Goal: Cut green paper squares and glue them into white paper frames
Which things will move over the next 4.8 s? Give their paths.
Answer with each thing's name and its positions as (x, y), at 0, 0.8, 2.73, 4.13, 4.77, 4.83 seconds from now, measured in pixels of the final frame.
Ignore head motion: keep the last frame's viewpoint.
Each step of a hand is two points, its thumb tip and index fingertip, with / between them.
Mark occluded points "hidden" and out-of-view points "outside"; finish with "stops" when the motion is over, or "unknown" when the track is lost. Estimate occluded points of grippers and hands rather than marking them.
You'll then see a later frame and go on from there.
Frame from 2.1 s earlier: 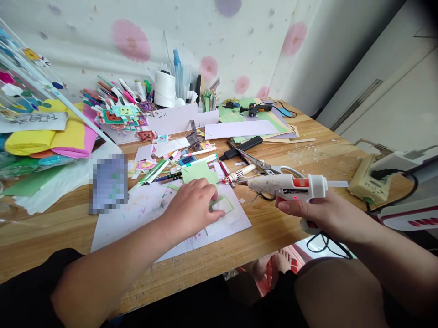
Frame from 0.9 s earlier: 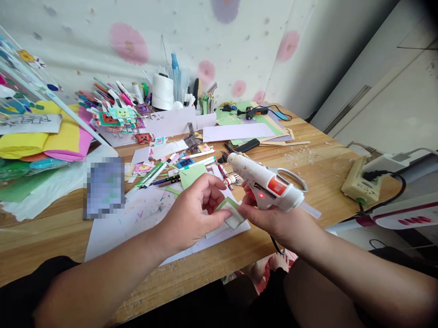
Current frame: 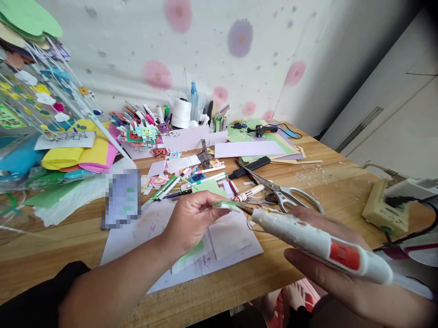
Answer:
white hot glue gun: hidden (317, 249) (327, 183) stops
green paper square with white pad: (227, 206) (221, 209) (229, 208) (240, 221) (238, 217) (238, 216)
left hand: (233, 209)/(230, 207) (232, 212)/(231, 210) (231, 213)/(228, 213) (240, 224)/(228, 232) (238, 219)/(226, 226) (237, 219)/(226, 226)

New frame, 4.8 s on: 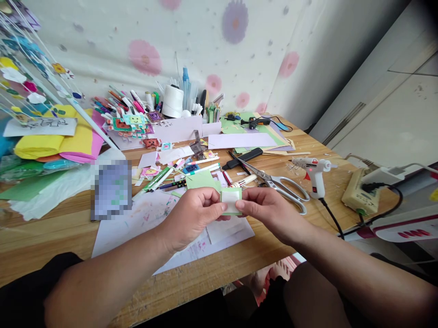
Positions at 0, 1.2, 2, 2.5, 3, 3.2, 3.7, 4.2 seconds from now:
green paper square with white pad: (231, 201) (217, 192) (231, 207) (235, 198) (229, 208) (236, 212) (228, 210) (226, 207)
left hand: (230, 205)/(220, 212) (222, 193)/(217, 199) (207, 224)/(207, 218) (95, 229)/(103, 214) (101, 232)/(112, 216) (99, 233)/(112, 216) (102, 231)/(112, 216) (103, 232)/(112, 216)
right hand: (232, 203)/(241, 214) (296, 180)/(291, 184) (238, 194)/(239, 177) (238, 188)/(240, 176) (231, 194)/(232, 185) (238, 199)/(238, 188) (230, 197)/(231, 189) (227, 193)/(229, 186)

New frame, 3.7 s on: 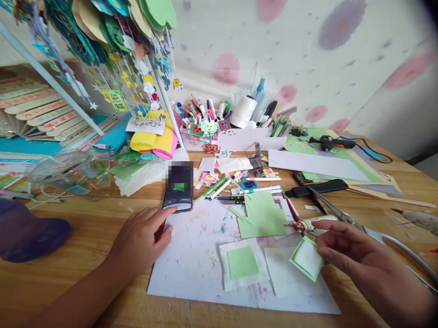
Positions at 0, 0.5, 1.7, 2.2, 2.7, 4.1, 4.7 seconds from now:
green paper square with white pad: (307, 258) (305, 252) (322, 263) (310, 278) (301, 272) (326, 296) (299, 242)
left hand: (170, 224)/(177, 211) (170, 225)/(177, 210) (169, 219)/(171, 204) (171, 219)/(172, 205) (168, 220)/(171, 206) (255, 255)/(256, 228) (301, 233)/(293, 228)
right hand: (316, 243)/(310, 227) (313, 237)/(308, 223) (336, 262)/(329, 236) (325, 269)/(324, 281) (317, 264)/(310, 272) (348, 294)/(360, 312) outside

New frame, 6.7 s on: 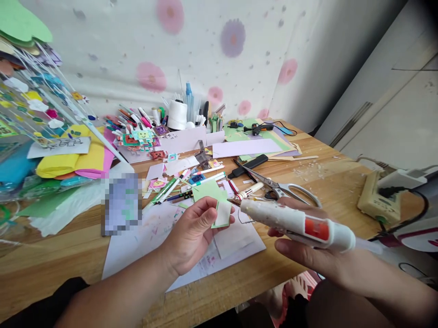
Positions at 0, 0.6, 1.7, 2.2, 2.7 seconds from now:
white hot glue gun: (305, 224) (293, 224) hidden (298, 233) (289, 244)
right hand: (272, 242)/(274, 243) (271, 239)/(291, 251) unknown

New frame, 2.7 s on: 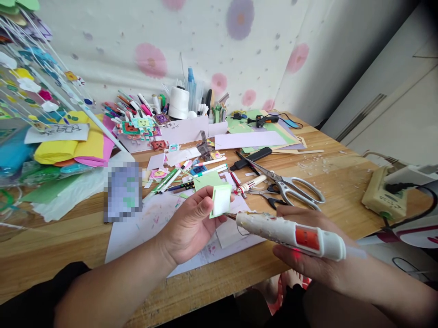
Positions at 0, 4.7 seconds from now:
green paper square with white pad: (220, 200) (226, 212)
left hand: (214, 198)/(221, 192) (216, 208)/(230, 201)

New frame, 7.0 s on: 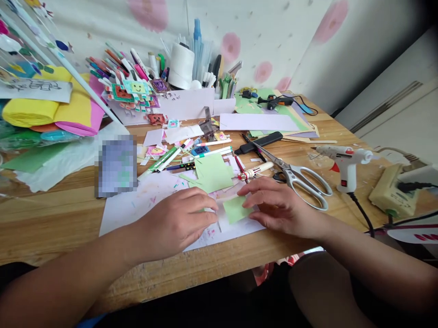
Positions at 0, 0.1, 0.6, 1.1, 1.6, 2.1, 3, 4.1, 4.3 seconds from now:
left hand: (205, 224)/(221, 228) (206, 226)/(226, 228) (205, 228)/(226, 229) (211, 240)/(232, 222) (219, 254)/(227, 221) (225, 257)/(232, 222) (221, 256)/(231, 225) (220, 263)/(228, 226) (219, 267)/(228, 227)
right hand: (253, 216)/(246, 212) (251, 216)/(242, 215) (246, 215)/(236, 215) (248, 217)/(237, 215) (247, 226)/(236, 218) (249, 227)/(236, 218) (251, 239)/(237, 221) (249, 234)/(236, 210) (245, 238)/(230, 213)

